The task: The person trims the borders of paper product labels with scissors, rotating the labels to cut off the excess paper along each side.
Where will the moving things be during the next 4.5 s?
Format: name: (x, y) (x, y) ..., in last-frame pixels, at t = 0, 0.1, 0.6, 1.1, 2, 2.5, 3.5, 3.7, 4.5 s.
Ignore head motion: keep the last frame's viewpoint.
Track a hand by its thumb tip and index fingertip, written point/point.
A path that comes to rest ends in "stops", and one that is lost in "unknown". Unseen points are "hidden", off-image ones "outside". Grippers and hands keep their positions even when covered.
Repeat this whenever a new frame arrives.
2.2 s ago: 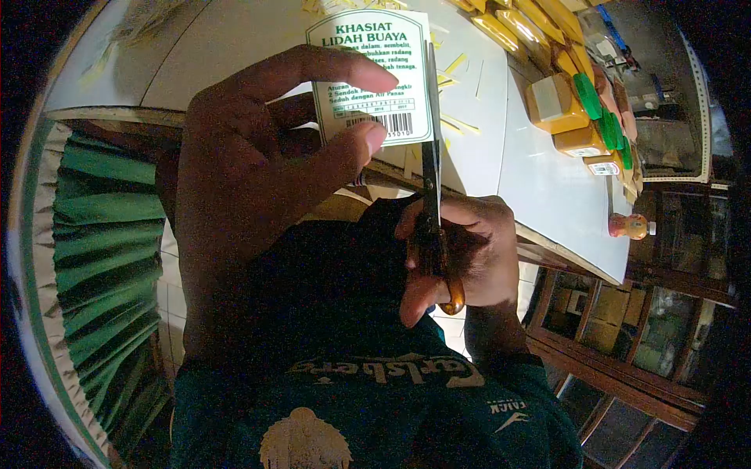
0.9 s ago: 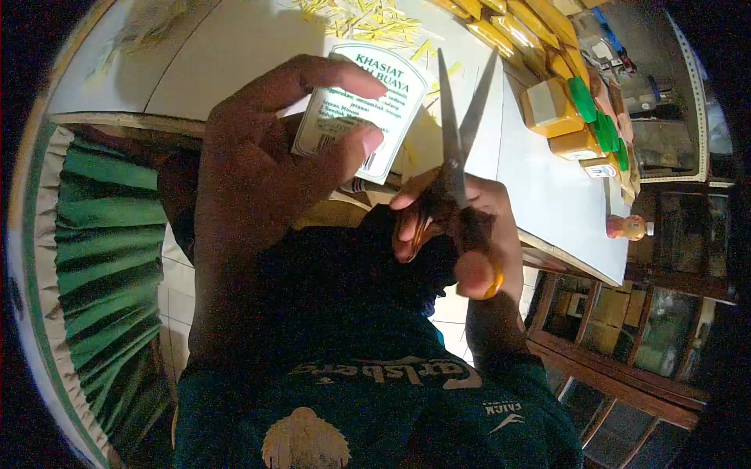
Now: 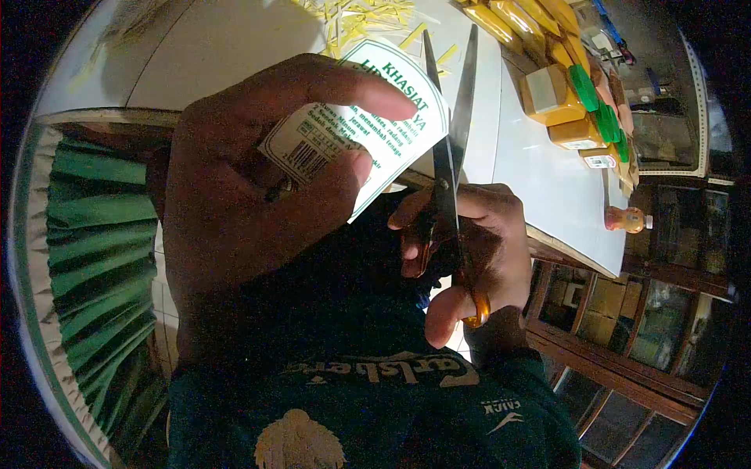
orange-handled scissors: (449, 193) (449, 193) (450, 194) (449, 195) (450, 197) (454, 197) (464, 172) stops
white label with green print: (364, 127) (363, 124) (362, 124) (359, 125) (349, 131) (347, 131) (373, 99) stops
left hand: (355, 173)/(368, 116) (362, 172)/(377, 115) (361, 162)/(370, 106) (363, 170)/(371, 112) (358, 180)/(364, 113) (343, 179)/(356, 121) (359, 136)/(390, 93) (366, 142)/(387, 96) (360, 145)/(394, 103)
right hand: (441, 365)/(406, 223) (441, 364)/(403, 223) (447, 368)/(406, 226) (444, 370)/(407, 225) (442, 361)/(424, 232) (454, 356)/(433, 230) (481, 319)/(437, 196) (476, 326)/(438, 205) (474, 325)/(440, 206)

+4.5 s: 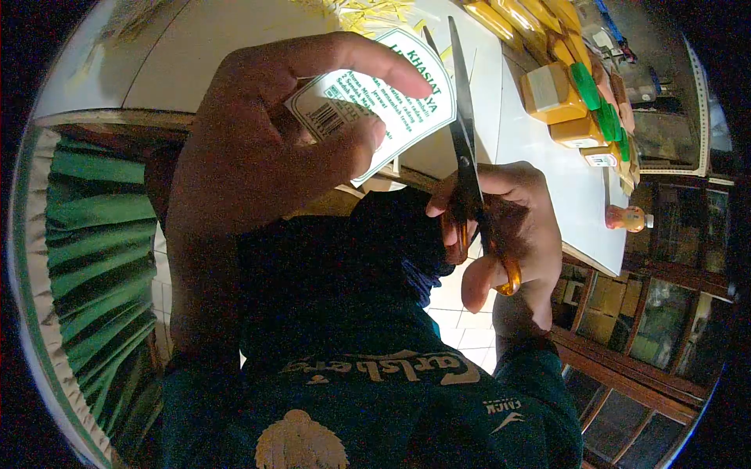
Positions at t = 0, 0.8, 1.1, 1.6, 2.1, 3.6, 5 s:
orange-handled scissors: (468, 174) (465, 174) (463, 174) (463, 173) (462, 170) (484, 141) (464, 183)
white label with green print: (375, 102) (371, 99) (371, 100) (371, 100) (368, 95) (388, 98) (395, 115)
left hand: (358, 146)/(393, 102) (351, 144)/(396, 96) (353, 141)/(393, 93) (358, 139)/(395, 94) (352, 136)/(387, 88) (368, 116)/(398, 86) (382, 153)/(376, 113)
right hand: (474, 329)/(440, 207) (468, 329)/(434, 208) (467, 324)/(436, 212) (437, 300)/(443, 217) (463, 316)/(445, 210) (469, 233)/(450, 163) (450, 341)/(426, 211)

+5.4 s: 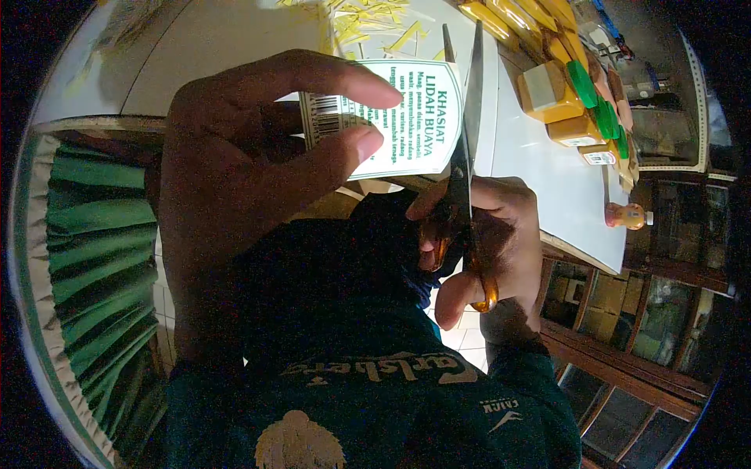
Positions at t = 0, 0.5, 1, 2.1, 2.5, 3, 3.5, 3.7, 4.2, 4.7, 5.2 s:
orange-handled scissors: (461, 185) (458, 185) (460, 186) (466, 184) (466, 182) (450, 161) (527, 128) (503, 135) (500, 134) stops
white label with green print: (385, 118) (381, 117) (378, 116) (368, 116) (367, 110) (364, 90) (86, 54) hidden hidden hidden hidden
left hand: (370, 151)/(364, 110) (364, 148)/(365, 105) (363, 150)/(362, 109) (342, 145)/(358, 97) (334, 145)/(354, 95) (343, 102)/(360, 75) unknown
right hand: (441, 346)/(422, 214) (429, 337)/(422, 215) (439, 342)/(428, 221) (468, 331)/(444, 218) (462, 325)/(446, 219) (427, 273)/(427, 190) (534, 162)/(475, 124) (481, 192)/(456, 134) (462, 189)/(457, 142) (453, 194)/(454, 146) (454, 187)/(456, 142)

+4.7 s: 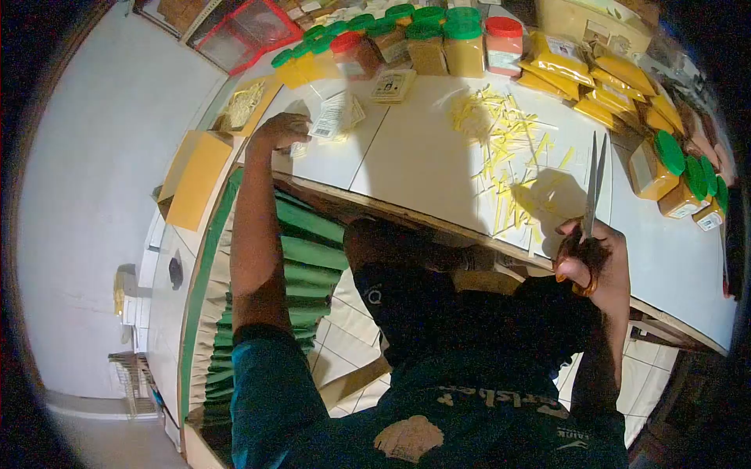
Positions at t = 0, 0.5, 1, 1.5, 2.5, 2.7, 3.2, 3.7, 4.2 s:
orange-handled scissors: (586, 227) (589, 228) (607, 226) (548, 289) (549, 286) (550, 285) (551, 286) (549, 283) (551, 277)
white label with green print: hidden (334, 116) (316, 111) (470, 193) (494, 224) (490, 222) (490, 221) (489, 218) (492, 213)
left hand: (309, 142)/(307, 123) (321, 128)/(313, 124) (307, 123)/(293, 106) (450, 234)/(453, 205) (469, 257)/(477, 223) (469, 249)/(478, 221) (470, 253)/(479, 221) (471, 250)/(475, 212) (474, 239)/(480, 207)
right hand: (556, 267)/(564, 235) (556, 263)/(565, 232) (596, 282)/(574, 214) (515, 370)/(523, 282) (509, 366)/(524, 284) (510, 366)/(526, 282) (510, 364)/(528, 291) (512, 363)/(529, 289) (515, 351)/(533, 283)

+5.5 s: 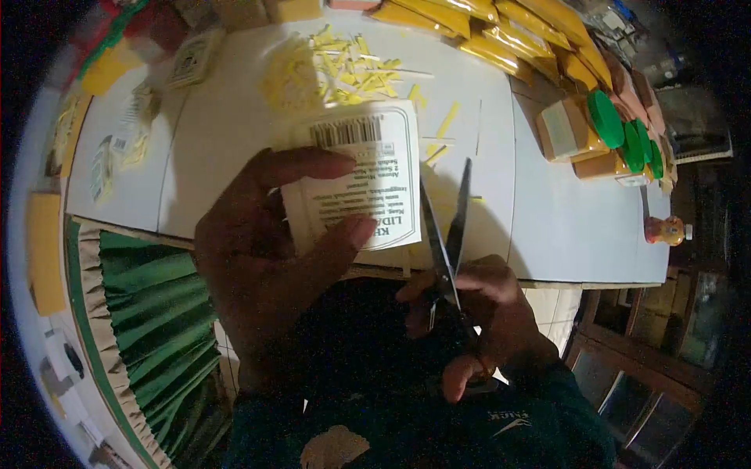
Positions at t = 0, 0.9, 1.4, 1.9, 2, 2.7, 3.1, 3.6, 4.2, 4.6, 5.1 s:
orange-handled scissors: (447, 281) (437, 272) (436, 266) (437, 266) (437, 266) (437, 263) (437, 265) (434, 265) (446, 240) (479, 222) (442, 264)
white label with green print: (356, 178) (355, 169) (354, 167) (353, 165) (352, 165) (351, 162) (351, 164) (351, 166) (375, 182) (353, 153) (340, 162)
left hand: (356, 215)/(340, 163) (381, 217)/(344, 141) unknown
right hand: (459, 410)/(412, 285) (435, 390)/(407, 280) (442, 409)/(399, 280) (438, 408)/(403, 281) (430, 400)/(406, 277) (418, 387)/(410, 285) (416, 370)/(413, 292) (402, 368)/(413, 297) (405, 335)/(411, 267) (513, 379)/(428, 250) (442, 406)/(413, 275)

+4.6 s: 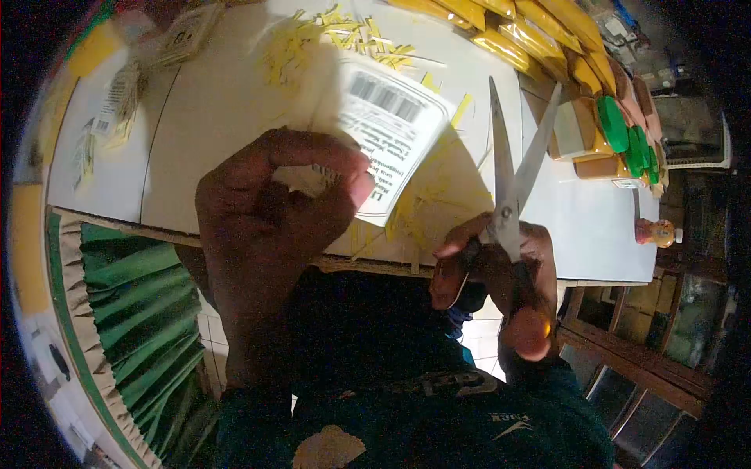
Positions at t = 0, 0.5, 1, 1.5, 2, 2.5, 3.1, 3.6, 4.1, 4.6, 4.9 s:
orange-handled scissors: (507, 220) (464, 263) (463, 258) (460, 254) (458, 254) (459, 254) (462, 250) (462, 247) (461, 247) (466, 244) (474, 224)
white label with green print: (375, 138) (368, 147) (374, 153) (378, 157) (377, 157) (376, 155) (375, 154) (371, 150) (369, 151) (378, 164) (379, 162)
left hand: (345, 186)/(344, 156) (368, 205)/(346, 147) (369, 214)/(358, 156) (373, 220)/(359, 159) (374, 215)/(359, 155) (361, 211)/(356, 155) (374, 215)/(359, 155) (366, 213)/(354, 152) (367, 205)/(352, 147) (364, 215)/(358, 162) (372, 212)/(368, 168)
right hand: (542, 380)/(447, 248) (466, 409)/(428, 273) (454, 397)/(429, 266) (461, 403)/(425, 267) (452, 416)/(418, 269) (455, 400)/(421, 268) (444, 398)/(428, 271) (444, 380)/(439, 271) (419, 342)/(435, 280) (417, 340)/(438, 278) (448, 316)/(440, 257)

